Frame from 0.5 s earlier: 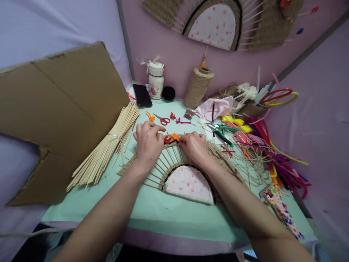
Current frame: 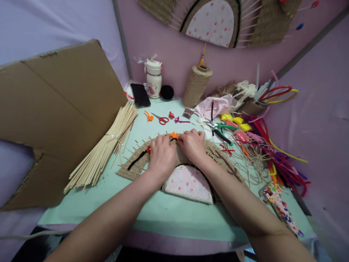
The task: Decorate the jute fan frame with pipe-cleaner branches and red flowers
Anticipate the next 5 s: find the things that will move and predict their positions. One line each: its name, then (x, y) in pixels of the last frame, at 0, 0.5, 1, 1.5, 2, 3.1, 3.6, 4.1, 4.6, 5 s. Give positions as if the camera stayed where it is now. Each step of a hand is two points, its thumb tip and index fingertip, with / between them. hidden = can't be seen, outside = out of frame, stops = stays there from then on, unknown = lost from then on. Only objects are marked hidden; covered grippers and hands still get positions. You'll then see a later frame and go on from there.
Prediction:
left hand: (172, 148)/(174, 146) (177, 152)/(171, 141) (177, 149)/(171, 139) (178, 149)/(170, 141) (178, 150)/(171, 140) (178, 150)/(171, 140) (178, 152)/(171, 139) stops
right hand: (179, 138)/(179, 144) (178, 141)/(179, 145) (178, 140)/(179, 144) (180, 138)/(180, 140) (186, 138)/(184, 139) (181, 142)/(180, 142) (180, 140)/(180, 141) (180, 140)/(181, 142) (181, 141)/(180, 142) (192, 139)/(191, 141)

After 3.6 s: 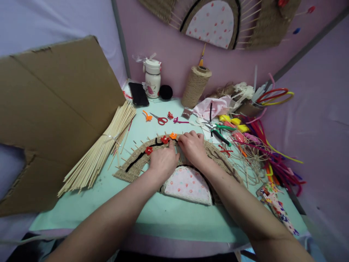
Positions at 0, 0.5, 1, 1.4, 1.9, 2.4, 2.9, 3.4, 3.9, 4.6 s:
short black pipe cleaner: (176, 141) (176, 141) (177, 141) (179, 142) (177, 141) (176, 140) (184, 147) (185, 147) (186, 149) (185, 146)
left hand: (178, 153)/(171, 140) (178, 153)/(171, 141) (179, 153)/(171, 141) (180, 154)/(171, 141) (180, 153)/(171, 140) (180, 152)/(173, 145) (180, 147)/(182, 147) (181, 146)/(181, 149) (182, 144)/(183, 147) (183, 144)/(184, 147)
right hand: (179, 140)/(179, 142) (180, 141)/(180, 143) (180, 141)/(179, 142) (191, 140)/(190, 142) (181, 140)/(181, 143) (181, 140)/(182, 143) (187, 148)/(188, 152) (188, 150)/(188, 153) (187, 150)/(188, 149) (188, 148)/(185, 147)

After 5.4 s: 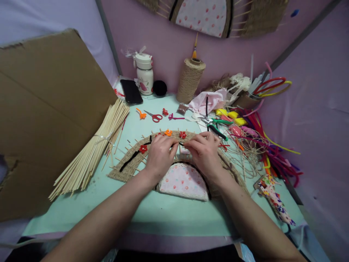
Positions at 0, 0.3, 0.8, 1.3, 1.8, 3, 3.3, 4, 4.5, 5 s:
short black pipe cleaner: (181, 143) (181, 144) (182, 145) (182, 144) (181, 144) (183, 145) (184, 145) (183, 145) (176, 139) (169, 138)
left hand: (178, 143)/(178, 145) (178, 144)/(178, 146) (178, 144)/(177, 146) (177, 143)/(177, 146) (177, 144)/(177, 147) (180, 146)/(182, 144) (181, 145)/(182, 146) (181, 144)/(182, 145) (173, 139)/(174, 136) (157, 136)/(162, 136)
right hand: (185, 145)/(183, 146) (185, 145)/(183, 148) (186, 146)/(184, 148) (187, 145)/(184, 147) (187, 146)/(182, 147) (186, 146)/(185, 147) (187, 146)/(186, 147) (186, 146)/(187, 147) (181, 139)/(182, 142) (181, 135)/(180, 138)

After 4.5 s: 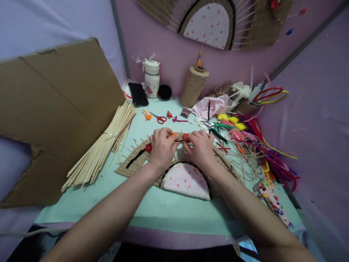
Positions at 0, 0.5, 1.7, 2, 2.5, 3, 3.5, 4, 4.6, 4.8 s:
left hand: (177, 139)/(178, 137) (163, 136)/(167, 136) (170, 147)/(168, 140) (169, 148)/(169, 138) (168, 149)/(168, 137) (168, 149)/(168, 137) (173, 145)/(176, 141) stops
right hand: (185, 139)/(185, 142) (185, 137)/(184, 139) (180, 135)/(180, 139) (180, 135)/(181, 139) (184, 133)/(184, 136) (179, 149)/(176, 143) (187, 138)/(187, 138) (182, 137)/(181, 139) stops

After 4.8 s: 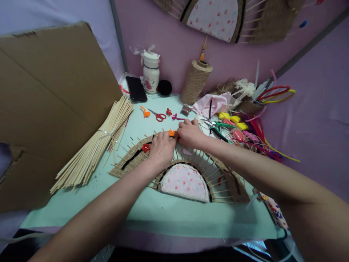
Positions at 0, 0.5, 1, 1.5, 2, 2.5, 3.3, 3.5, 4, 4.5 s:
left hand: (173, 145)/(176, 139) (172, 144)/(173, 144) (173, 144)/(177, 140) (173, 147)/(175, 144) (172, 150)/(167, 138) (174, 148)/(167, 136) (177, 150)/(169, 136) (178, 151)/(172, 137) (180, 151)/(174, 138) (180, 149)/(175, 138)
right hand: (179, 136)/(179, 137) (175, 136)/(176, 137) (185, 128)/(182, 131) (180, 136)/(178, 137) (178, 136)/(179, 138) (178, 136)/(180, 139) (185, 133)/(184, 133) (186, 139)/(185, 138) (186, 145)/(185, 141) (184, 146)/(185, 142)

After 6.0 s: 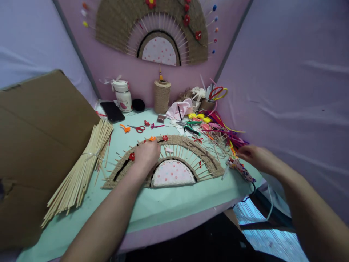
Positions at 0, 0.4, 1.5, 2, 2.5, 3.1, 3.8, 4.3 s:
short black pipe cleaner: (160, 141) (158, 142) (164, 141) (163, 140) (160, 140) (160, 140) (161, 139) (166, 129)
floral-patterned glue gun: (240, 168) (237, 165) (285, 156) hidden hidden (186, 143) (187, 142) (191, 138)
left hand: (157, 144)/(153, 144) (148, 139)/(147, 140) (161, 139)/(158, 140) (161, 138)/(160, 141) (148, 133)/(147, 134) (151, 140)/(150, 142) (154, 138)/(154, 140) (170, 137)/(168, 139)
right hand: (235, 153)/(237, 155) (235, 169)/(238, 163) (282, 165)/(268, 158) unknown

